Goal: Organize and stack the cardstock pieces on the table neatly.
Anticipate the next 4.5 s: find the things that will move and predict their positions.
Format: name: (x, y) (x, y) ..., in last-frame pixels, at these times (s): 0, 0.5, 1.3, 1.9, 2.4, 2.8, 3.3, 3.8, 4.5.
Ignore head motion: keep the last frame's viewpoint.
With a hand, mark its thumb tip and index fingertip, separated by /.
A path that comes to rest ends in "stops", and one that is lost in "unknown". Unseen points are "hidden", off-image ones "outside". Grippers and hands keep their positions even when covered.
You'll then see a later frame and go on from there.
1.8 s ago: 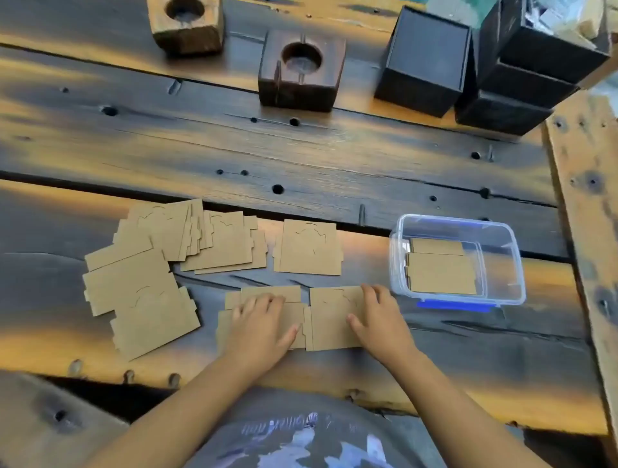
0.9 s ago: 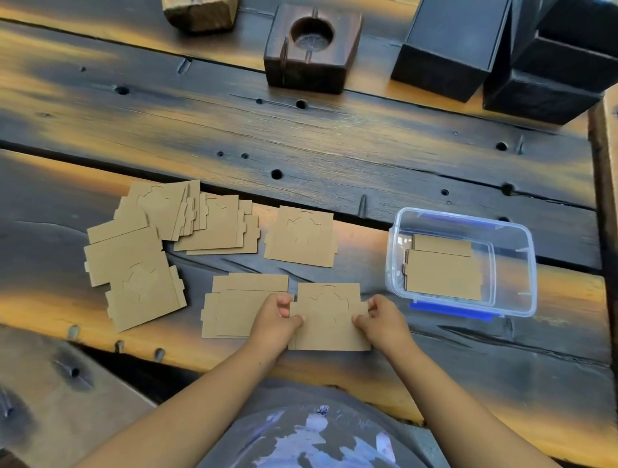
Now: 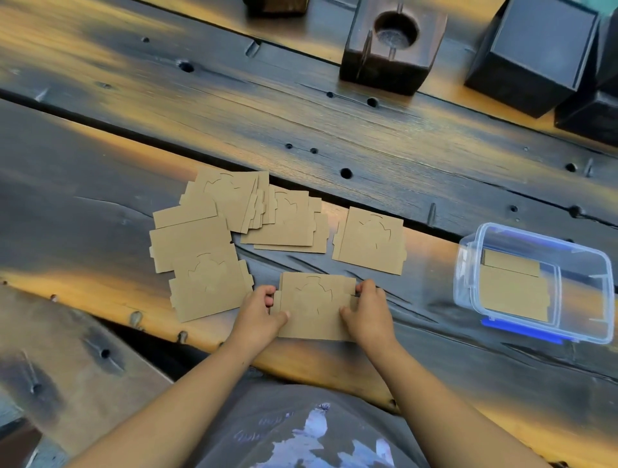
stack of brown die-cut cardstock: (315, 307) (319, 308) (374, 241) (375, 239) (364, 266) (279, 294) (205, 279) (208, 280) (182, 249)
left hand: (288, 311)/(275, 289) (294, 314)/(274, 294) (344, 239)/(339, 222) (351, 242)/(339, 227) (339, 270)/(331, 256) (251, 309)/(242, 301) (178, 286)/(169, 275) (184, 293)/(171, 291) (158, 259)/(141, 255)
right hand: (347, 306)/(355, 291) (346, 306)/(360, 299) (401, 251)/(412, 244) (403, 248)/(411, 241) (387, 272)/(400, 262) (308, 286)/(318, 273) (235, 272)/(244, 264) (235, 275)/(244, 264) (216, 243)/(218, 232)

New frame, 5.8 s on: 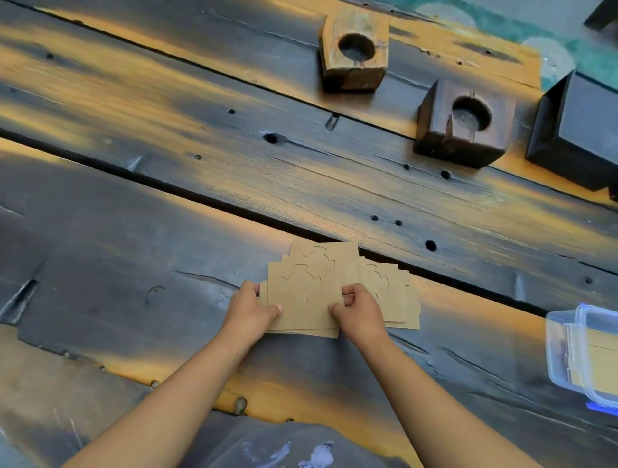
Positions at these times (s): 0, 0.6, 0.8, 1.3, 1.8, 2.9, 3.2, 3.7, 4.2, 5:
stack of brown die-cut cardstock: (303, 297) (315, 271) (317, 272) (324, 280) (333, 278) (338, 279) (359, 292) (383, 296) (382, 297) (407, 331)
left hand: (280, 306)/(266, 294) (294, 274)/(278, 258) (293, 268)/(277, 257) (306, 282)/(293, 274) (320, 281)/(299, 269) (321, 283)/(310, 277) (339, 294)/(324, 285) (367, 298)/(349, 286) (355, 296)/(329, 285) (394, 337)/(371, 327)
right hand: (332, 304)/(339, 292) (345, 279)/(355, 272) (346, 273)/(362, 267) (341, 283)/(356, 279) (353, 280)/(368, 272) (356, 283)/(371, 278) (376, 298)/(394, 293) (399, 305)/(413, 301) (401, 299)/(419, 295) (418, 339)/(430, 330)

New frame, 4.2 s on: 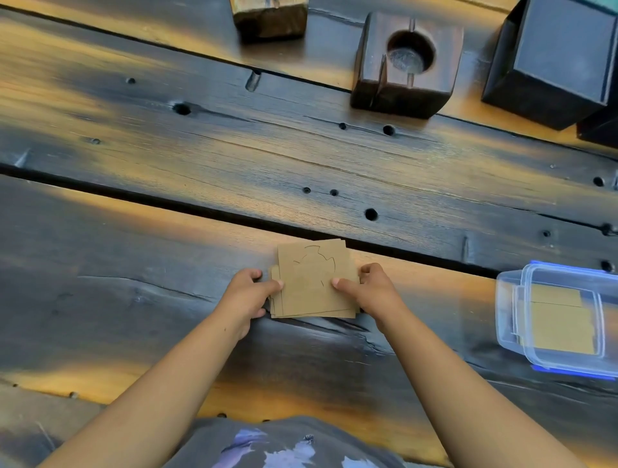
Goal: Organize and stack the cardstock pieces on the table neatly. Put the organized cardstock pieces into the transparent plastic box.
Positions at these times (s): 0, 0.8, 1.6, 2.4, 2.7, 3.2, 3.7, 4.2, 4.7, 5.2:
stack of brown die-cut cardstock: (314, 279) (332, 316) (389, 407) outside outside outside outside (575, 321) (574, 323) (606, 337)
left hand: (281, 281)/(260, 271) (313, 326)/(295, 315) (366, 408)/(355, 374) outside outside/(545, 440) (583, 387)/(557, 357) (604, 335)/(577, 312) (572, 334)/(542, 315) (572, 335)/(536, 306) (580, 356)/(591, 343)
right hand: (331, 280)/(358, 271) (341, 324)/(362, 310) (414, 432)/(423, 413) outside outside outside outside (597, 332)/(594, 317) (593, 332)/(592, 322) outside

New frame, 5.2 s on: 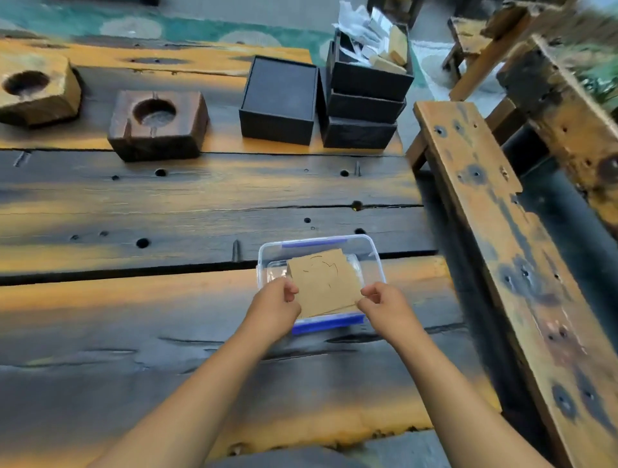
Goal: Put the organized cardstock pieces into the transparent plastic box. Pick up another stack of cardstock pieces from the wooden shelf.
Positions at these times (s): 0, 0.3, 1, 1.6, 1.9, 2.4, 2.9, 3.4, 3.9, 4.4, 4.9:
left hand: (292, 306)/(298, 291) (332, 351)/(341, 346) outside outside unknown
right hand: (359, 301)/(361, 292) (388, 374)/(391, 376) outside unknown

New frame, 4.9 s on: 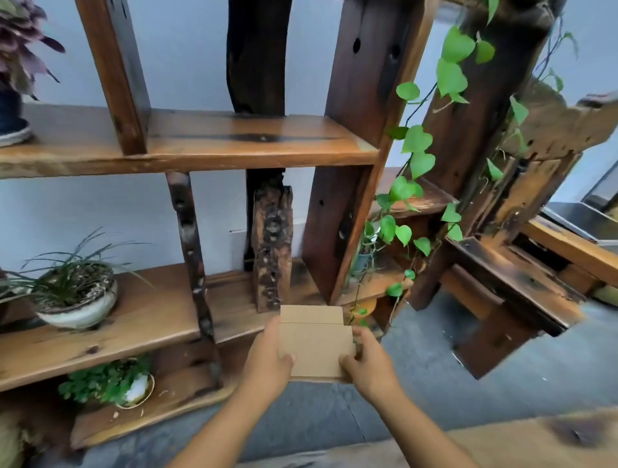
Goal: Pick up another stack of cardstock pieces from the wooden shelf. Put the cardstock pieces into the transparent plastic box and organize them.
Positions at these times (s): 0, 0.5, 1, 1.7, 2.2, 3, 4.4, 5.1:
stack of plain brown cardstock with flap: (315, 344) outside outside hidden hidden hidden hidden hidden
left hand: (290, 357)/(289, 318) outside/(428, 457) outside unknown
right hand: (345, 359)/(340, 333) outside outside unknown

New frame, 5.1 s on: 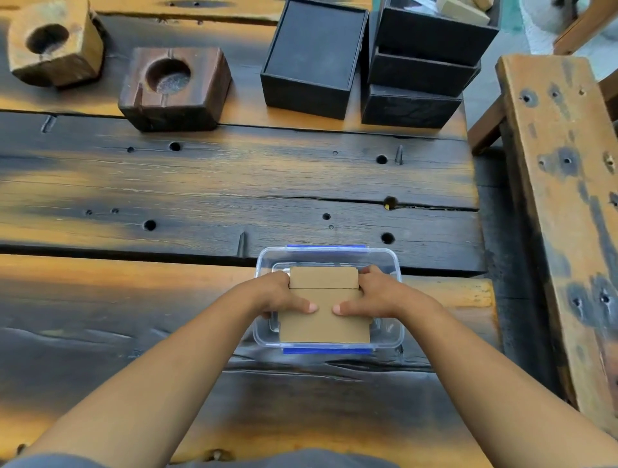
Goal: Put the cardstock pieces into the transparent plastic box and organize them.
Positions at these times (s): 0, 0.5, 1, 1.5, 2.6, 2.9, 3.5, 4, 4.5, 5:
stack of plain brown cardstock with flap: (324, 305) (324, 308) (323, 312) (321, 312) (322, 318) (323, 320) (324, 323) (326, 325) (322, 318) (323, 316)
left hand: (320, 308)/(304, 292) (315, 314)/(298, 298) (310, 322)/(294, 302) (302, 321)/(288, 301) (316, 326)/(299, 309) (301, 337)/(299, 315) (307, 336)/(293, 315) (307, 334)/(293, 316) (307, 324)/(292, 312) (311, 328)/(286, 309)
right hand: (332, 309)/(346, 285) (331, 312)/(348, 288) (332, 316)/(349, 289) (333, 314)/(350, 298) (324, 320)/(353, 292) (336, 328)/(352, 299) (334, 326)/(353, 302) (338, 324)/(351, 299) (334, 317)/(350, 295) (337, 315)/(358, 311)

